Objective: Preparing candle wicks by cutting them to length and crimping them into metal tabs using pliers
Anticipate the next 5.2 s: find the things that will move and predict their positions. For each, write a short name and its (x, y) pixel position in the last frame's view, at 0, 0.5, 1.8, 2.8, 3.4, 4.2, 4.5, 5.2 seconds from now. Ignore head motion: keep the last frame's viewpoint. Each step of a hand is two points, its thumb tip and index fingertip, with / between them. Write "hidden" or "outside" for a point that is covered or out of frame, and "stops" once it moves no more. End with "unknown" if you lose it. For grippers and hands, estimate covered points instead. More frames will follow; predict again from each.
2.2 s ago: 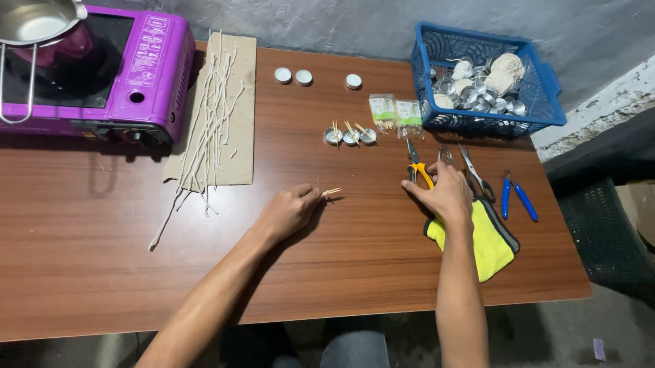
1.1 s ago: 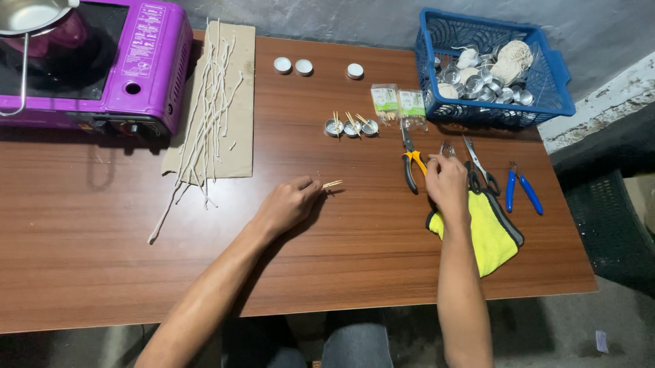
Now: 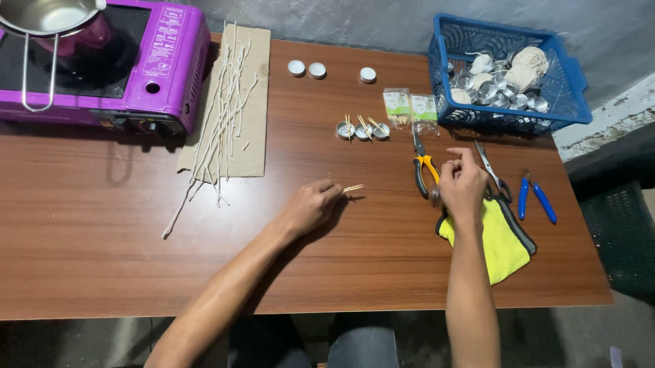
coil of thin wire: (437, 194) (450, 191) hidden (439, 178) (422, 187) (419, 186) stops
right hand: (450, 168)/(447, 156) (514, 166)/(509, 157) (415, 168)/(407, 155) (404, 172)/(400, 168) (371, 190)/(365, 186) (367, 199)/(357, 192) (364, 200)/(356, 193) (362, 203)/(357, 197)

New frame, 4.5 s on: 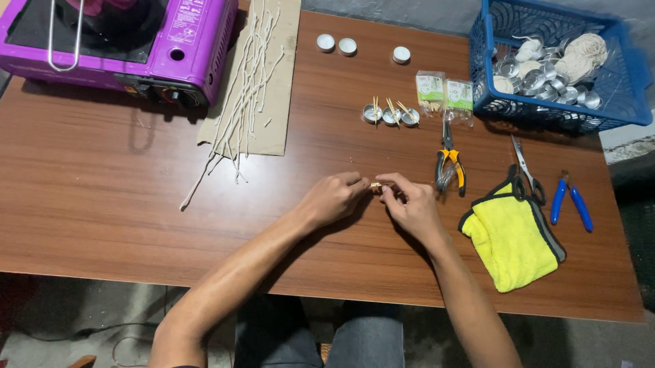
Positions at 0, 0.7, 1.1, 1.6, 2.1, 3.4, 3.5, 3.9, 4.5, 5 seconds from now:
toothpick pair wick holder: (376, 185) (379, 186) (377, 186) (378, 185) (378, 184) (379, 200) (378, 197) (376, 186) (379, 185) (382, 206)
coil of thin wire: (446, 177) (441, 180) (444, 181) (441, 181) (442, 181) (455, 190) (456, 191) (451, 211) (456, 216) (461, 214)
left hand: (364, 193)/(364, 193) (361, 194)/(363, 194) (365, 189)/(366, 194) (366, 191)/(369, 194) (367, 187)/(372, 190) (366, 206)/(360, 212) (366, 205)/(360, 209) (368, 194)/(369, 198) (367, 189)/(376, 191) (369, 209)/(372, 213)
right hand: (385, 189)/(377, 180) (382, 192)/(378, 184) (380, 189)/(378, 179) (382, 191)/(379, 186) (380, 186)/(378, 182) (385, 193)/(388, 196) (385, 192)/(386, 194) (383, 191)/(381, 187) (388, 190)/(383, 187) (389, 195)/(389, 198)

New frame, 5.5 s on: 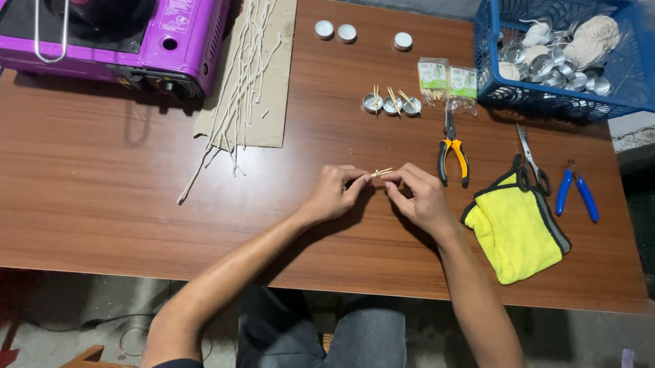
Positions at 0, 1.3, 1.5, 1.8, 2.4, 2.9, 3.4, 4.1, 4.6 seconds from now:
toothpick pair wick holder: (380, 173) (381, 182) (383, 181) (384, 180) (384, 181) stops
coil of thin wire: hidden (450, 184) (433, 190) stops
blue-handled wire cutters: (573, 188) (573, 188) (573, 188) (571, 182) (567, 196) (585, 195) (410, 215) stops
left hand: (369, 177)/(375, 179) (373, 187)/(379, 187) (372, 190)/(376, 191) (374, 185)/(381, 188) (376, 188)/(379, 188) (372, 186)/(378, 189) (374, 189)/(378, 188) stops
right hand: (383, 183)/(381, 179) (393, 184)/(394, 183) (432, 169)/(428, 156) (558, 178)/(572, 183) (558, 204)/(570, 201) (574, 206)/(572, 212) (401, 222)/(413, 229) (399, 214)/(411, 220) (400, 217)/(411, 227)

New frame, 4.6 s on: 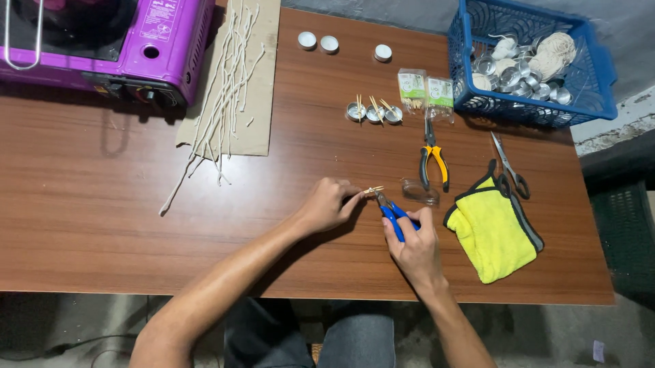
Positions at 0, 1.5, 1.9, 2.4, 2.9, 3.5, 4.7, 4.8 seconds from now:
blue-handled wire cutters: (394, 215) (396, 214) (396, 215) (395, 215) (395, 214) (413, 212) (542, 180) (544, 181)
right hand: (386, 221)/(397, 230) (387, 218)/(399, 226) (388, 220)/(399, 227) (388, 219)/(399, 228) (387, 220)/(398, 228) (406, 212)/(414, 222) (542, 183)/(545, 191) (539, 185)/(553, 188)

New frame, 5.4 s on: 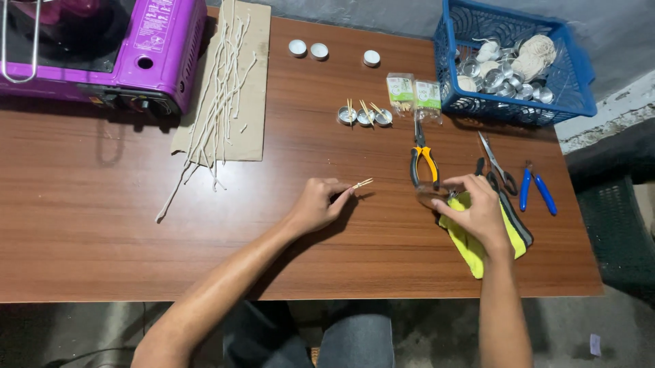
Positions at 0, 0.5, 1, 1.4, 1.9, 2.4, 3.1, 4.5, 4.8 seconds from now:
coil of thin wire: (434, 197) (472, 154) (466, 153) stops
blue-handled wire cutters: (533, 186) (533, 186) (533, 186) (510, 158) (519, 164) stops
right hand: (436, 204)/(446, 184) (457, 155)/(484, 160) (490, 158)/(518, 156) (502, 146)/(517, 141) (367, 185)/(362, 186) (368, 192)/(364, 192) (370, 191)/(365, 194) (364, 193)/(360, 190) (363, 191)/(361, 188)

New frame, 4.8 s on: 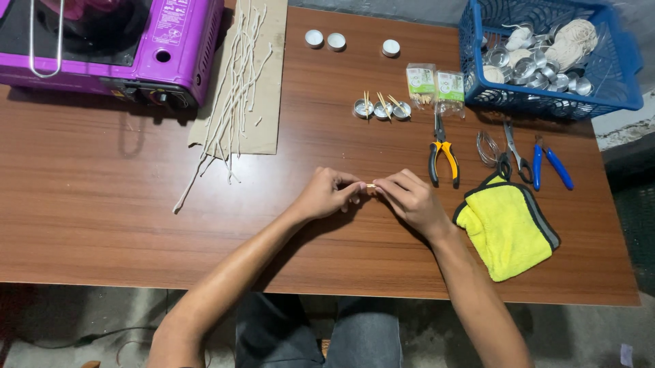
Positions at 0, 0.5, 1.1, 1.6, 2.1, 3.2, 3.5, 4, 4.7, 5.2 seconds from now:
toothpick pair wick holder: (370, 186) (372, 184) (375, 186) (373, 179) (370, 174) (369, 176) (371, 178) (369, 171) stops
yellow and black needle-nose pliers: (441, 146) (441, 146) (441, 147) (458, 159) (403, 220) (381, 218) (381, 219) (384, 209) (380, 203) (378, 206)
left hand: (362, 187)/(370, 188) (364, 184)/(366, 193) (361, 185)/(356, 193) (358, 181)/(356, 192) (356, 177)/(357, 189) (357, 180)/(357, 191) (359, 182)/(361, 193) (356, 175)/(359, 188) (352, 168)/(352, 187) (353, 170)/(353, 187)
right hand: (374, 187)/(372, 184) (379, 186)/(375, 181) (429, 162)/(453, 161) (454, 169)/(451, 173) (418, 235)/(404, 243) (391, 227)/(378, 234) (386, 227)/(381, 217) (381, 205)/(375, 227) (382, 198)/(372, 221) (382, 200)/(369, 218)

